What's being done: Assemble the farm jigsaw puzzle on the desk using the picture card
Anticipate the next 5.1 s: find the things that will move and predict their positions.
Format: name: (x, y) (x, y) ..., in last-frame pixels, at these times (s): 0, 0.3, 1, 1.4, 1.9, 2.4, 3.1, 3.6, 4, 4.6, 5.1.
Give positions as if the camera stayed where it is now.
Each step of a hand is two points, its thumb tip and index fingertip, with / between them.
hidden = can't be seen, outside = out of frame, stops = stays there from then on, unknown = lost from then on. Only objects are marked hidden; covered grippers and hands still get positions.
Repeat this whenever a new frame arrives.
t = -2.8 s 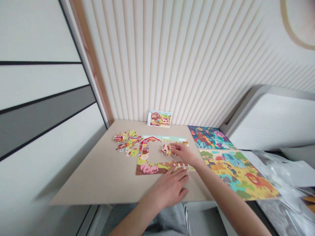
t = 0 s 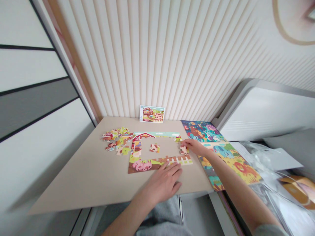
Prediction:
cow-patterned puzzle piece with green: (155, 148) (155, 148) (155, 148) (155, 148) (154, 148) (179, 144) stops
left hand: (183, 184)/(184, 172) (183, 184)/(185, 172) (183, 184)/(185, 172) (183, 184)/(184, 172) (183, 187)/(184, 174) (183, 187)/(184, 175) (193, 184)/(191, 168) (192, 185)/(190, 169) stops
right hand: (185, 144)/(182, 147) (183, 146)/(180, 148) (186, 155)/(181, 154) (185, 158)/(181, 157) (157, 152)/(155, 146) (184, 147)/(180, 142) (185, 148)/(181, 141) (184, 147)/(179, 145) (185, 150)/(179, 146) stops

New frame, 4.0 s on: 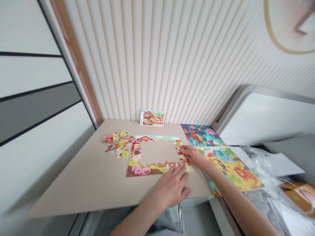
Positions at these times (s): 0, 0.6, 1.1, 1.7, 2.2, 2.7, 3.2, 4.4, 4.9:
lime green and peach puzzle piece: (123, 153) (123, 153) (123, 153) (123, 153) (123, 153) (123, 153) (123, 153) (123, 155) (124, 161)
left hand: (193, 191)/(190, 174) (192, 190)/(189, 175) (192, 188)/(189, 175) (192, 188)/(189, 175) (143, 176)/(146, 165) (131, 173)/(134, 165) (134, 167)/(138, 161) (126, 166)/(129, 157) (124, 165)/(124, 157)

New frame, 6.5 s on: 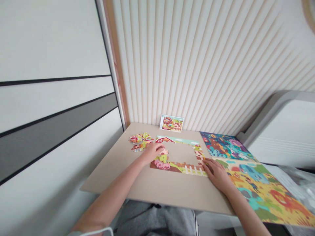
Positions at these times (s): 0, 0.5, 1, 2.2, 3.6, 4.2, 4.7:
lime green and peach puzzle piece: (163, 155) (161, 155) (146, 159) (146, 162) stops
red barn window puzzle piece with green: hidden hidden (147, 138) (150, 142) (172, 148) stops
left hand: (164, 148)/(166, 149) (161, 148)/(164, 148) (148, 148)/(149, 152) (151, 146)/(152, 134) (155, 151)/(158, 149) stops
right hand: (206, 167)/(203, 162) (206, 167)/(203, 162) (206, 167)/(203, 162) (207, 165)/(203, 160) (176, 148)/(177, 147) stops

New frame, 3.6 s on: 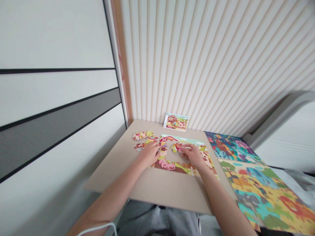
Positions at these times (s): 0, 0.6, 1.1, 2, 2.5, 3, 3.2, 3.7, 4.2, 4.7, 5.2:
red barn window puzzle piece with green: (177, 148) (177, 149) (177, 149) (158, 174) stops
red striped barn puzzle piece: (153, 140) (153, 140) (153, 140) (153, 140) (153, 140) (154, 141) (154, 141) (153, 142) (158, 143) (172, 144) (171, 144)
left hand: (160, 151)/(162, 149) (161, 151)/(163, 151) (161, 151)/(163, 151) (154, 143)/(150, 139) (154, 144)/(150, 141) (153, 144)/(152, 141) (153, 144)/(151, 142) (153, 145)/(149, 142) (160, 145)/(156, 143) (172, 146)/(168, 142) (168, 144)/(169, 143)
right hand: (182, 148)/(182, 147) (181, 149)/(182, 148) (181, 149)/(182, 148) (165, 168)/(162, 166) (166, 166)/(163, 167) (167, 165)/(164, 165) (167, 165)/(164, 165) (167, 165)/(164, 165) (170, 163)/(166, 163) (173, 161)/(170, 163) (173, 161)/(171, 164)

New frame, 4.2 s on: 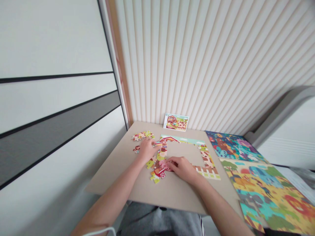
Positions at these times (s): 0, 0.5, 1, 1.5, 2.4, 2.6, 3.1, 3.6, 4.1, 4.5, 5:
red barn window puzzle piece with green: (158, 175) (158, 175) (158, 175) (158, 175) (158, 175) (158, 175) (158, 175) (158, 175) (158, 175) (159, 174) (170, 151)
red striped barn puzzle piece: (158, 144) (171, 144) stops
left hand: (160, 145)/(156, 144) (172, 146)/(168, 143) (168, 144)/(169, 143) (169, 145)/(171, 146) unknown
right hand: (169, 163)/(166, 164) (173, 161)/(171, 163) (173, 162)/(171, 164) (172, 162)/(170, 164) (172, 163)/(171, 165) (172, 163)/(171, 165) (172, 163)/(171, 166) (172, 163)/(172, 166) (164, 178)/(160, 164) (163, 177)/(162, 169) (176, 153)/(178, 155)

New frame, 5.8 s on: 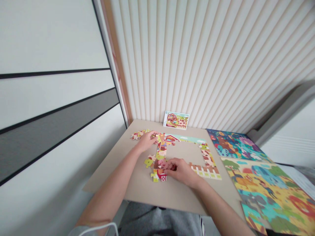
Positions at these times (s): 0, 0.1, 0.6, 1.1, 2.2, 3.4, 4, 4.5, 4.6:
orange and green puzzle piece: (159, 138) (160, 139) (155, 143) (151, 146) stops
brown-spotted cream puzzle piece: (135, 136) (135, 136) (135, 136) (141, 134) (140, 134) (135, 148) (132, 147) (123, 144) (121, 144)
left hand: (158, 137)/(159, 135) (160, 138)/(160, 137) (155, 138)/(155, 141) (141, 136)/(143, 134) (145, 140)/(145, 132) (135, 137)/(136, 135) (133, 146)/(131, 141) (137, 139)/(137, 135) (145, 138)/(144, 132)

